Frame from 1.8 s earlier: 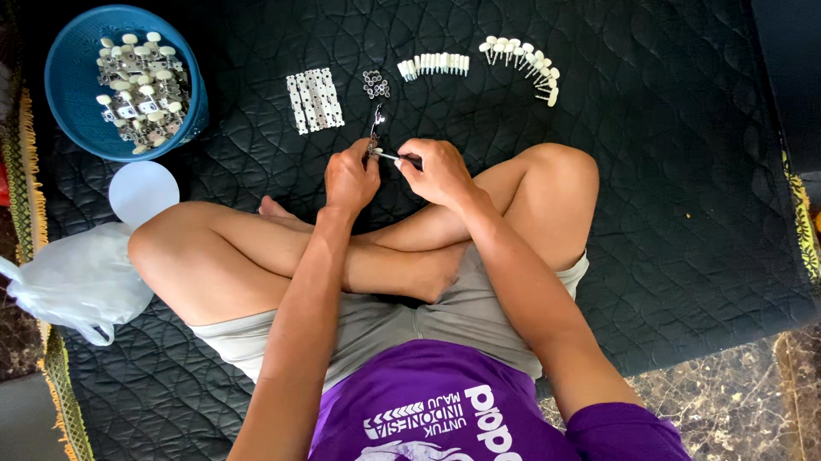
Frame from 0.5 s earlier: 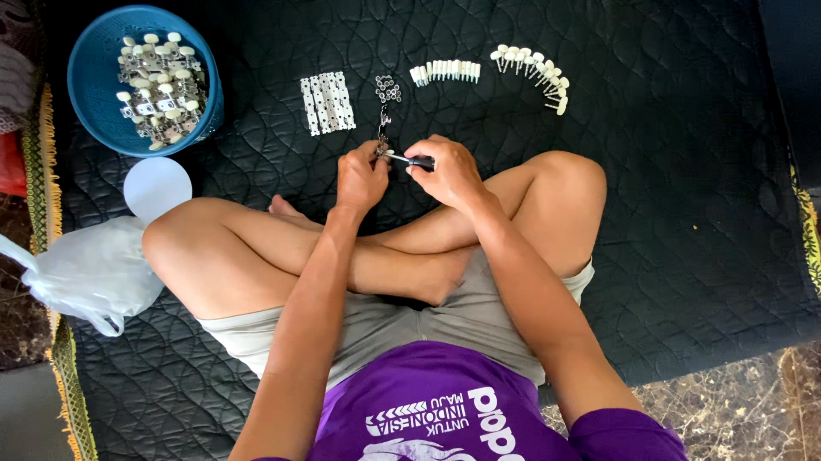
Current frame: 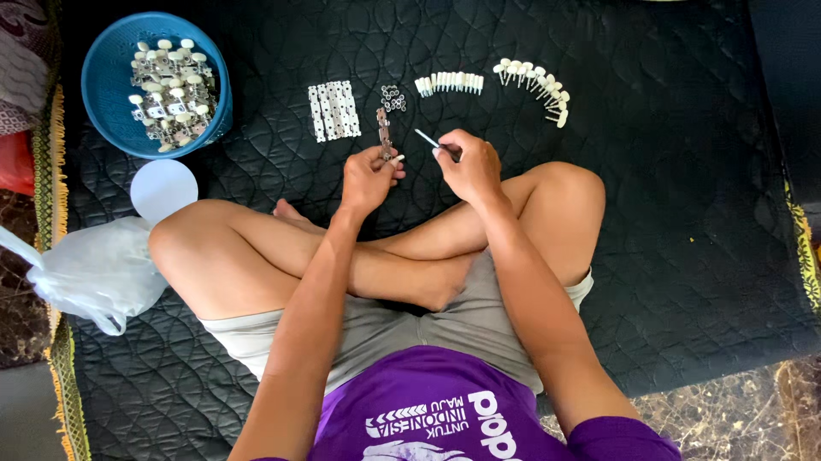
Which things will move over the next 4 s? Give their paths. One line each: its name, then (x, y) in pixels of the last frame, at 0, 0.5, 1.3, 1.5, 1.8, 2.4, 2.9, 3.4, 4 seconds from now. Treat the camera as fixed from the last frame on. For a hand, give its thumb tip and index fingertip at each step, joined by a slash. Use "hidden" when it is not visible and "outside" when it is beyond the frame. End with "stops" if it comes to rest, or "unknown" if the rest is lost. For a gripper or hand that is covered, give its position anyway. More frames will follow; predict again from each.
black-handled screwdriver: (437, 145) (422, 168) stops
metal tuner mounting plate: (385, 134) (388, 133) (393, 143) (387, 138) (359, 125) (364, 119) stops
tuning key with white button: (396, 159) (404, 161) (399, 163) (398, 163) (378, 144) stops
small metal gear: hidden hidden hidden (404, 155) (399, 107) (392, 106) hidden hidden hidden
white tuner string post: hidden hidden hidden hidden hidden hidden hidden (449, 65) (427, 76)
left hand: (393, 161)/(396, 153) (404, 163)/(406, 154) (399, 178)/(406, 162) (399, 171)/(402, 158) (381, 148)/(379, 137) (372, 132)/(386, 135) stops
right hand: (436, 153)/(436, 142) (423, 174)/(424, 165) (403, 170)/(399, 166) (404, 156)/(402, 152) (400, 109)/(400, 107) (392, 109)/(400, 114) (382, 125)/(378, 130) (447, 65)/(453, 57) (428, 72)/(428, 64)

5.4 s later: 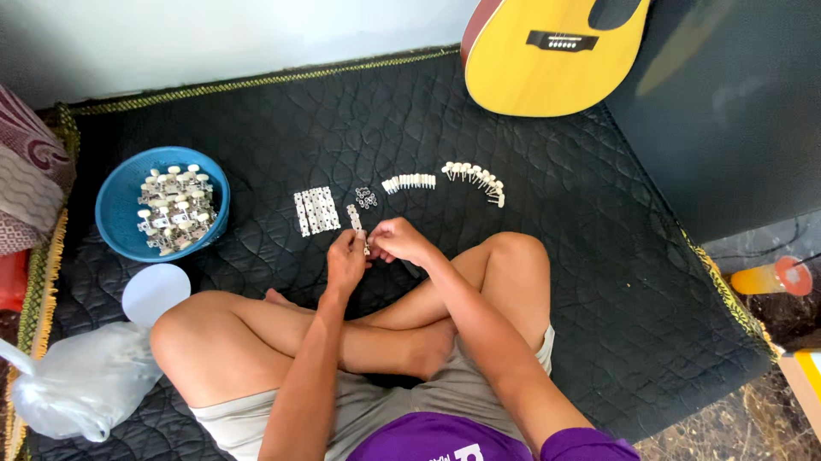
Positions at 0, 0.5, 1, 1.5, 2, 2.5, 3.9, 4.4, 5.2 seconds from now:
metal tuner mounting plate: (357, 225) (359, 238) (359, 232) (361, 233) (361, 233) (359, 232) (360, 233) (351, 234) (271, 203)
tuning key with white button: hidden (378, 240) (504, 184) (505, 191) (505, 191) (503, 190) (501, 187) (503, 190) (494, 178)
left hand: (360, 232)/(368, 236) (366, 242)/(369, 247) (366, 236)/(369, 243) (367, 236)/(370, 243) (368, 236)/(370, 242) (366, 235)/(368, 241) (366, 235)/(368, 242) (357, 241)/(359, 240) (273, 217)/(276, 210)
right hand: (375, 239)/(369, 240) (381, 238)/(377, 234) (505, 178)/(509, 173) (509, 190)/(508, 187) (509, 192)/(508, 189) (507, 192)/(505, 188) (507, 176)/(507, 182) (506, 176)/(507, 180) (497, 176)/(497, 178)

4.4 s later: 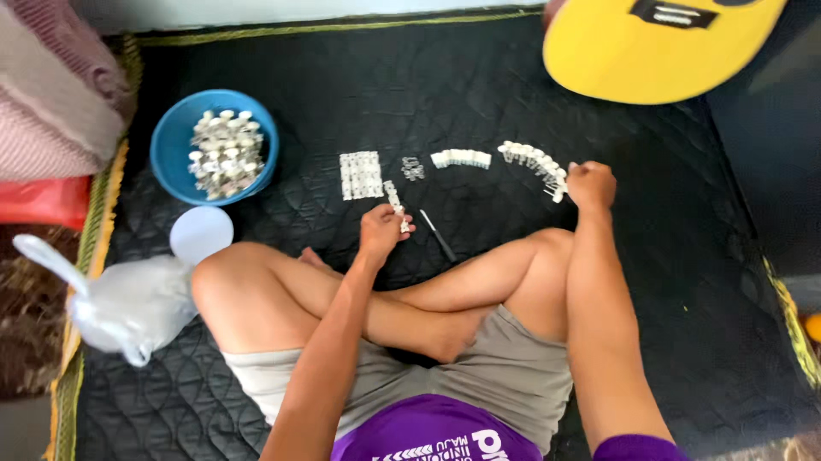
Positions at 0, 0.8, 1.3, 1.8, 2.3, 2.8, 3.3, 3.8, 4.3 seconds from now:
metal tuner mounting plate: (395, 204) (320, 161) (337, 173) (342, 173) (341, 173) (346, 176) (345, 177) (346, 176) hidden
left hand: (400, 212)/(402, 211) (321, 175)/(324, 169) (338, 180)/(336, 178) (342, 183)/(336, 181) (343, 183)/(336, 180) (345, 185)/(343, 180) (338, 184)/(340, 176) (342, 182)/(339, 175) (358, 169)/(359, 169)
right hand: (571, 165)/(571, 169) (562, 165)/(562, 167) (443, 232)/(441, 223) (439, 232)/(437, 228) (439, 233)/(436, 230) (438, 235)/(435, 232) (438, 237)/(436, 232) (438, 237)/(436, 231) (431, 191)/(427, 186)

